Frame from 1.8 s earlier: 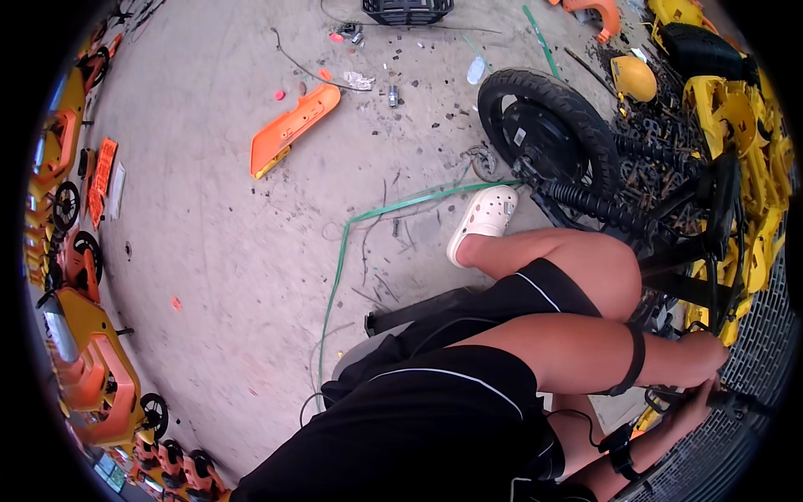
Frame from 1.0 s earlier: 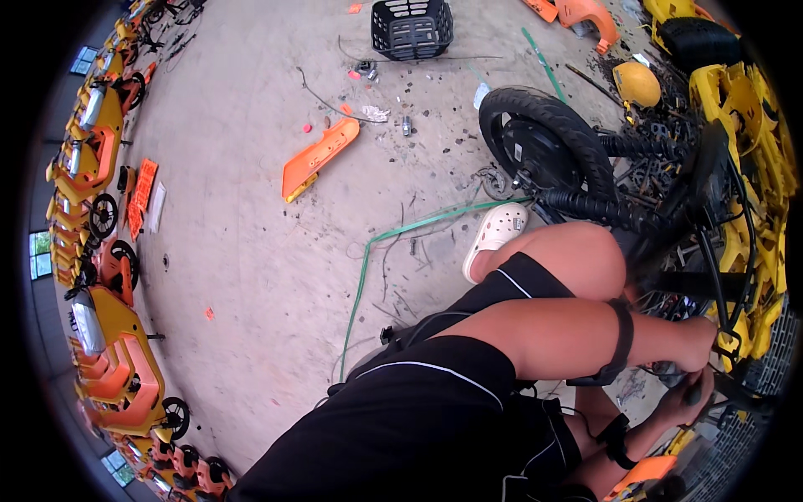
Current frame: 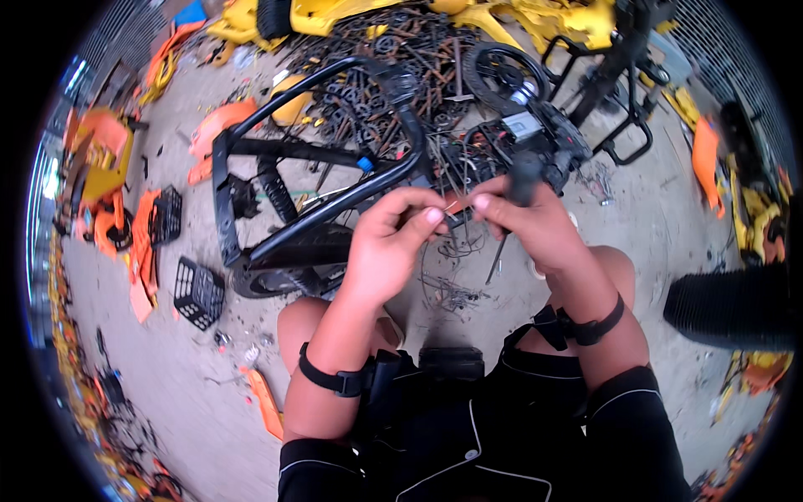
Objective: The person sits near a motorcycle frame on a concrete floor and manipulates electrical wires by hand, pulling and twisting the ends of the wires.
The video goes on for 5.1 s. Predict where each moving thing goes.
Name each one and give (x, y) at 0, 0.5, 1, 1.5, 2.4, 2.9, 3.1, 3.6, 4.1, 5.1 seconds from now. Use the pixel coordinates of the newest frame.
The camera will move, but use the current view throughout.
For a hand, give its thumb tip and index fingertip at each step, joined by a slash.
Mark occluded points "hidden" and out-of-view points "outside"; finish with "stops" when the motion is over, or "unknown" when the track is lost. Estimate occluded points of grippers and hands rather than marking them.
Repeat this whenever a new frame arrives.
black-handled screwdriver: (521, 188) (507, 194) (507, 190) (506, 186) (475, 220) (479, 227) (508, 215) (479, 221) (458, 261) (462, 262)
thin black wire: (449, 208) (458, 212) (463, 218) (454, 218) (434, 211) stops
left hand: (435, 212)/(439, 205) (451, 216)/(453, 199) (465, 230)/(455, 209) (452, 230)/(450, 213) (433, 221)/(425, 210) (433, 220)/(428, 210) (430, 216)/(425, 206) (435, 221)/(425, 209) stops
right hand: (477, 198)/(471, 197) (470, 212)/(465, 209) (469, 208)/(470, 208) (466, 203)/(463, 207) (448, 230)/(451, 204) (454, 229)/(456, 219) (465, 219)/(466, 218) (457, 231)/(461, 191) (458, 232)/(457, 213) (456, 229)/(457, 215)

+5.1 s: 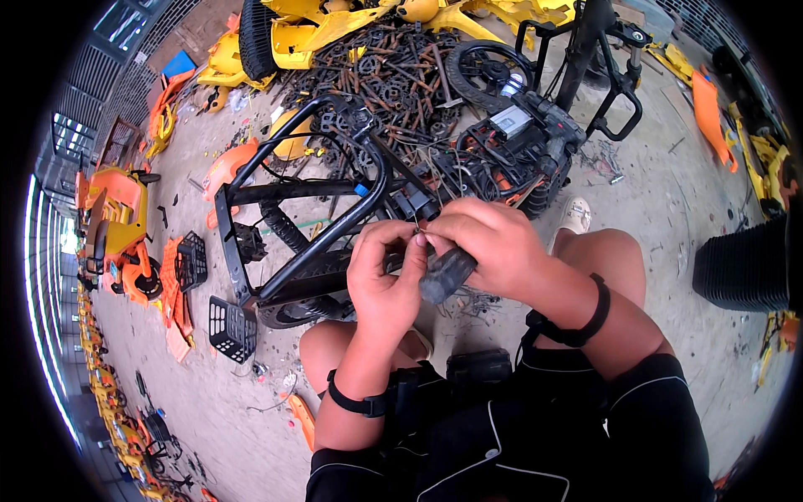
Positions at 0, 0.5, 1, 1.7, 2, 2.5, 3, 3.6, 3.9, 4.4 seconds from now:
black-handled screwdriver: (449, 272) (469, 212) (455, 258) (468, 287) (460, 285) (476, 257) (477, 264) (467, 267) (480, 227) (481, 213)
thin black wire: (418, 230) (415, 226) (425, 234) (452, 269) (445, 262) (438, 268) (441, 272) (430, 267) (448, 260) (449, 253)
left hand: (420, 239)/(410, 230) (414, 235)/(403, 227) (430, 241)/(426, 230) (444, 277)/(441, 270) (443, 273)/(435, 268) (447, 273)/(435, 261) (448, 278)/(450, 273) (445, 272)/(440, 266) (453, 268)/(433, 263) (442, 259)/(433, 258)
right hand: (440, 242)/(437, 229) (437, 235)/(439, 215) (439, 249)/(439, 230) (491, 274)/(479, 261) (483, 266)/(477, 254) (474, 272)/(468, 251) (482, 270)/(470, 256) (481, 263)/(468, 247) (461, 256)/(469, 247) (461, 247)/(468, 245)

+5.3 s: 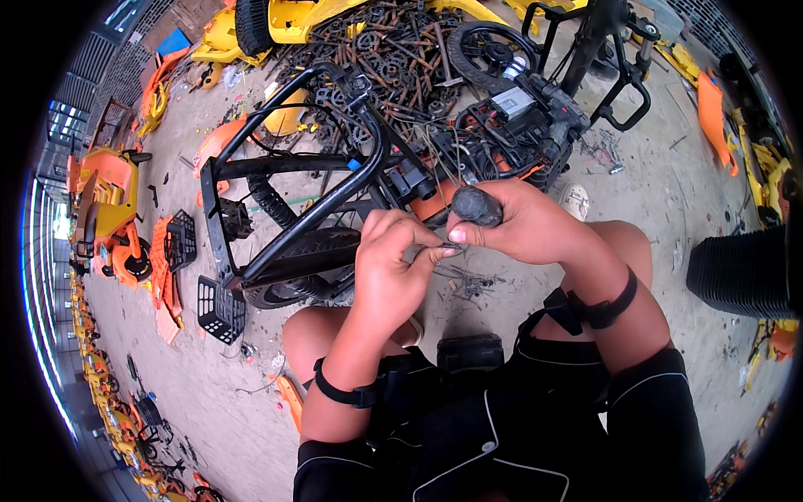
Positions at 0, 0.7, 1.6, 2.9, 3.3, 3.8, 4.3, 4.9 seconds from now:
black-handled screwdriver: (477, 207) (484, 181) (465, 225) (464, 204) (470, 185) (464, 194) (452, 209) (450, 211)
thin black wire: (448, 246) (444, 237) (433, 241) (428, 228) (422, 225) (412, 223) (419, 230) (422, 235)
left hand: (446, 251)/(433, 244) (440, 245)/(427, 242) (434, 244)/(426, 241) (431, 244)/(427, 231) (426, 242)/(425, 230) (419, 237)/(417, 226) (426, 238)/(420, 226) (426, 243)/(423, 233)
right hand: (451, 238)/(455, 225) (449, 213)/(457, 207) (449, 250)/(446, 225) (435, 229)/(433, 213) (429, 212)/(427, 215) (425, 218)/(428, 203) (426, 232)/(428, 203) (426, 232)/(428, 201)

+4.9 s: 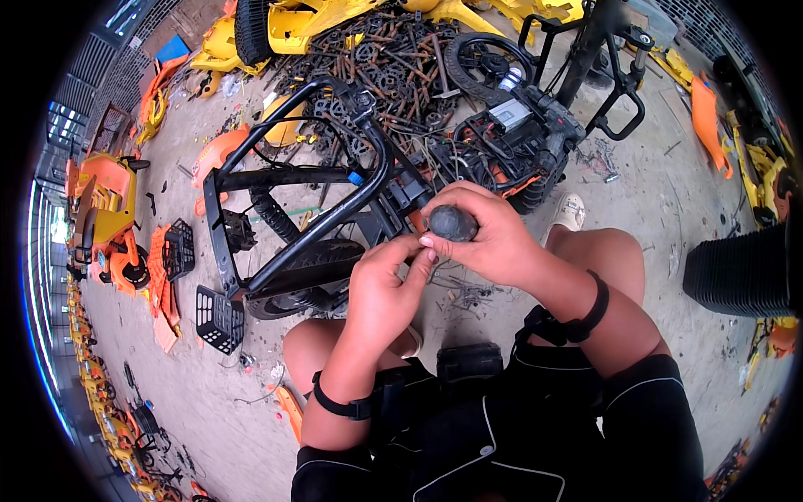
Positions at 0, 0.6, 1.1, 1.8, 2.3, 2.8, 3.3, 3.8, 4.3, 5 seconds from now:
black-handled screwdriver: (452, 225) (449, 259) (450, 261) (447, 244) (560, 139) (562, 144) (533, 187) (518, 214) hidden hidden
thin black wire: (424, 247) (423, 249) (427, 250) (426, 261) (426, 240) (436, 236) (420, 237) (410, 238) (413, 239) (413, 245)
left hand: (427, 255)/(425, 245) (425, 262)/(425, 249) (428, 264)/(427, 253) (433, 269)/(427, 262) (427, 249)/(421, 239) (435, 249)/(429, 239) (421, 250)/(418, 240) (409, 250)/(407, 242) stops
right hand: (428, 244)/(430, 215) (453, 251)/(433, 232) (464, 258)/(447, 242) (457, 253)/(442, 237) (504, 145)/(509, 139) (527, 147)/(542, 153) (515, 197)/(525, 180) (515, 233)/(525, 225) (498, 240)/(521, 251) (469, 243)/(483, 243)

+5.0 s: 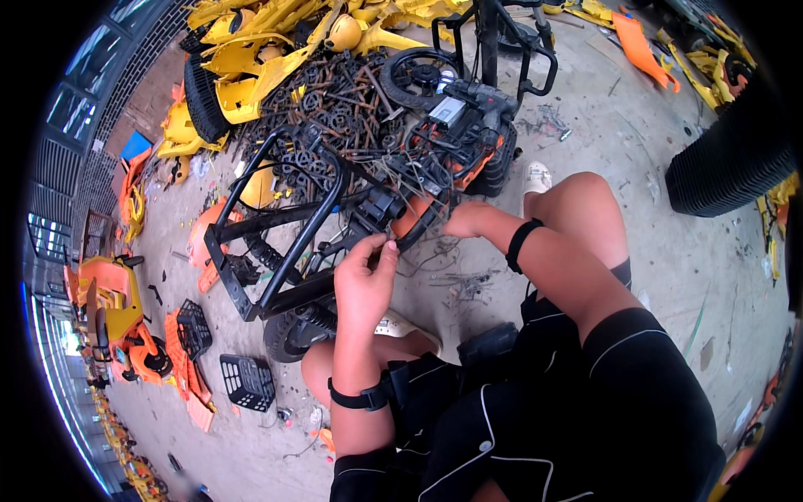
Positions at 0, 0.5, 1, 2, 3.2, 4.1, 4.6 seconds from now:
thin black wire: (389, 237) (384, 243) (388, 244) (411, 229) (404, 241) (395, 250) (395, 249)
left hand: (392, 244)/(387, 239) (387, 251)/(382, 246) (391, 251)/(386, 248) (413, 236)/(408, 234) (406, 249)/(402, 245) (396, 258)/(393, 254) (397, 258)/(390, 253)
right hand: (446, 232)/(461, 229) (431, 231)/(443, 225) (421, 226)/(443, 221) (475, 220)/(479, 199) (439, 236)/(452, 211) (429, 234)/(442, 212) (429, 231)/(443, 207)

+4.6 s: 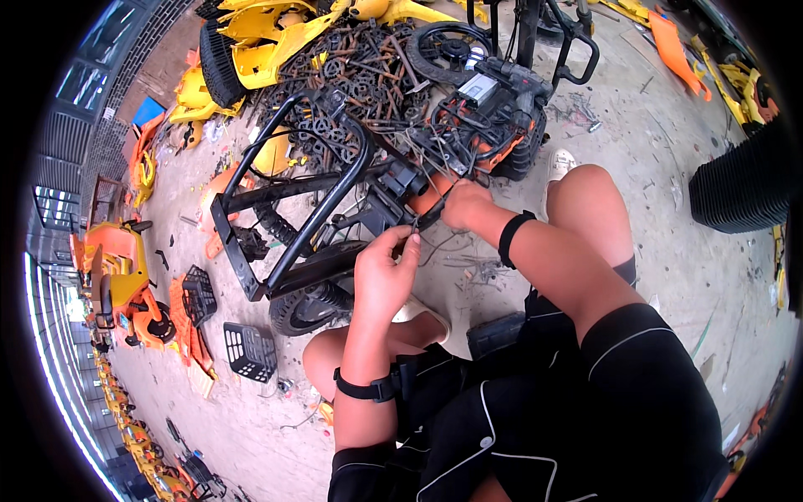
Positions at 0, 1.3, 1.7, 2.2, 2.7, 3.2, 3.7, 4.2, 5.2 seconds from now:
thin black wire: (415, 230) (408, 205) (384, 202) (388, 207) (383, 208) (391, 212) (404, 214) (423, 214) (420, 213)
left hand: (417, 240)/(410, 234) (406, 213)/(407, 212) (393, 216)/(390, 210) (391, 218)/(385, 215) (381, 219)/(378, 215) (393, 222)/(386, 217) (403, 225)/(393, 221) (425, 225)/(414, 217) (416, 222)/(408, 215)
right hand: (450, 212)/(466, 188) (425, 188)/(414, 203) (400, 204)/(402, 195) (404, 208)/(405, 201) (398, 210)/(403, 203) (398, 205)/(396, 202) (415, 203)/(409, 208) (433, 205)/(427, 211) (430, 204)/(430, 214)

